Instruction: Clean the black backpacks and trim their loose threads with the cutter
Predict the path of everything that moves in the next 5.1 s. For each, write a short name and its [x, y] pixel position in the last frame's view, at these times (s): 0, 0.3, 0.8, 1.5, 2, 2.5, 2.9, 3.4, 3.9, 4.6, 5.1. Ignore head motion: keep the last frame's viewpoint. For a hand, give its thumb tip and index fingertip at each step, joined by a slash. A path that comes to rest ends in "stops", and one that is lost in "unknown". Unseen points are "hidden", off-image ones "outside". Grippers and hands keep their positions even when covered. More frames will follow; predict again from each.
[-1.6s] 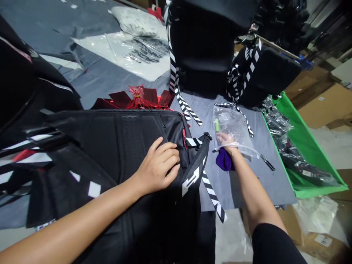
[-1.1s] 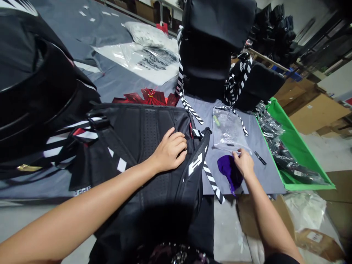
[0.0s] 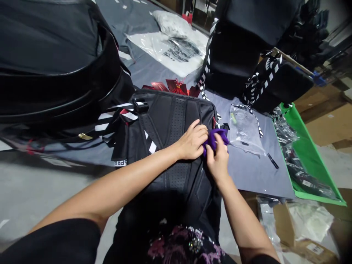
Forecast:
black backpack with striped straps: [171, 147] [166, 144] [168, 138] [168, 133] [170, 130] [172, 129] [172, 134] [171, 129] [172, 130] [176, 134] [181, 133]
purple cloth: [217, 139] [215, 150] [215, 139] [212, 142] [210, 142] [211, 143] [212, 144] [209, 142] stops
right hand: [214, 151]/[219, 138] [219, 157]/[220, 145] [213, 147]/[225, 128] [206, 144]/[220, 125] [206, 145]/[219, 125] unknown

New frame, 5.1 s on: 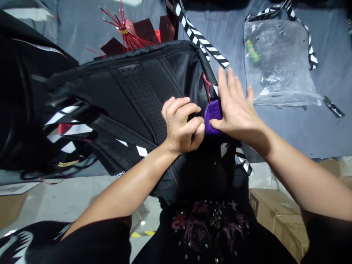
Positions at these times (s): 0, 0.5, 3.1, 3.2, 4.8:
black backpack with striped straps: [157, 125] [165, 138] [204, 199] [203, 198] [201, 181]
purple cloth: [213, 118] [274, 125] [277, 159] [243, 152] hidden
left hand: [200, 126]/[201, 124] [199, 130]/[198, 127] [197, 142]/[210, 82] [197, 142]/[211, 84] [193, 123]/[196, 88]
right hand: [202, 118]/[206, 70] [289, 113]/[284, 114] [242, 167]/[240, 145] [242, 167]/[240, 145] unknown

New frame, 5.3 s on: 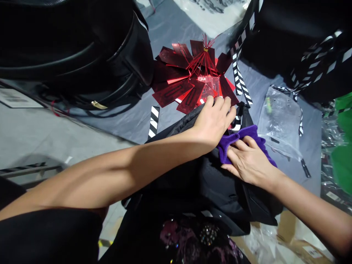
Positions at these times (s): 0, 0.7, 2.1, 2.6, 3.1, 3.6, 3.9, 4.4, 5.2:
black backpack with striped straps: [201, 176] [200, 174] [205, 173] [195, 171] [209, 177] [208, 193] [201, 185] [196, 183] [192, 181]
purple cloth: [242, 144] [243, 144] [243, 141] [249, 140] [250, 142] [244, 156] [240, 152] [239, 152] [232, 145]
left hand: [224, 125]/[235, 109] [227, 129]/[238, 108] [230, 128]/[243, 112] [231, 124]/[244, 109] [229, 124]/[242, 110] [190, 147]/[225, 113] [190, 133]/[218, 111] [183, 131]/[205, 98] [181, 125]/[204, 99]
right hand: [220, 165]/[226, 157] [225, 159]/[225, 157] [224, 161]/[226, 152] [228, 154]/[225, 151] [224, 154]/[226, 153] [210, 169]/[210, 162] [207, 159]/[212, 157] [208, 161]/[209, 160] [186, 162]/[192, 138]

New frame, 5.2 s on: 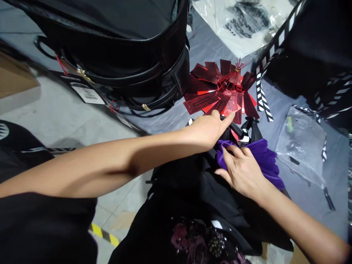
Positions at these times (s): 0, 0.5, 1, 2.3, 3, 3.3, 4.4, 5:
black backpack with striped straps: [215, 187] [211, 184] [207, 187] [213, 184] [211, 185] [214, 184] [221, 180] [217, 186]
purple cloth: [256, 159] [253, 157] [250, 158] [250, 157] [221, 159] [263, 158] [268, 130] [268, 130]
small black thread cutter: [294, 161] [294, 161] [294, 161] [294, 161] [294, 161] hidden hidden [297, 170]
left hand: [210, 134]/[232, 114] [211, 133]/[231, 113] [211, 132]/[231, 113] [213, 134]/[230, 114] [214, 134]/[228, 115] stops
right hand: [209, 169]/[216, 146] [211, 167]/[216, 148] [209, 168]/[215, 148] [210, 166]/[213, 152] [246, 156]/[247, 151] [301, 143]/[303, 144] [289, 161]/[285, 159] [302, 171]/[294, 169]

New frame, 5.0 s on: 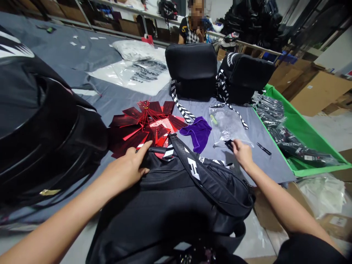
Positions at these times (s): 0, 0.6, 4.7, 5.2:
black backpack with striped straps: [173, 205] [165, 208] [204, 13] [204, 13]
black backpack with striped straps: [33, 103] [33, 103] hidden [101, 238]
small black thread cutter: [229, 145] [174, 153] [238, 142] [238, 142]
right hand: [232, 143]/[230, 145] [171, 159]/[166, 159] [199, 159]/[195, 154] [179, 167]/[169, 171]

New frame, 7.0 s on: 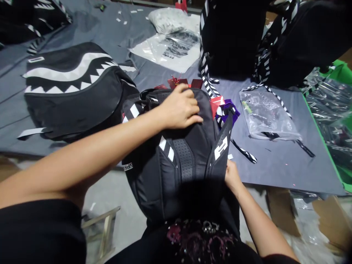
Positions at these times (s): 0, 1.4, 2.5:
black backpack with striped straps: [179, 158] [175, 143] [175, 146]
purple cloth: [228, 114] [228, 114] [248, 111]
left hand: [202, 121]/[191, 116] [203, 141]/[200, 137] [200, 135]/[198, 136]
right hand: [216, 166]/[214, 169] [260, 136]/[263, 133] [273, 92]/[269, 99]

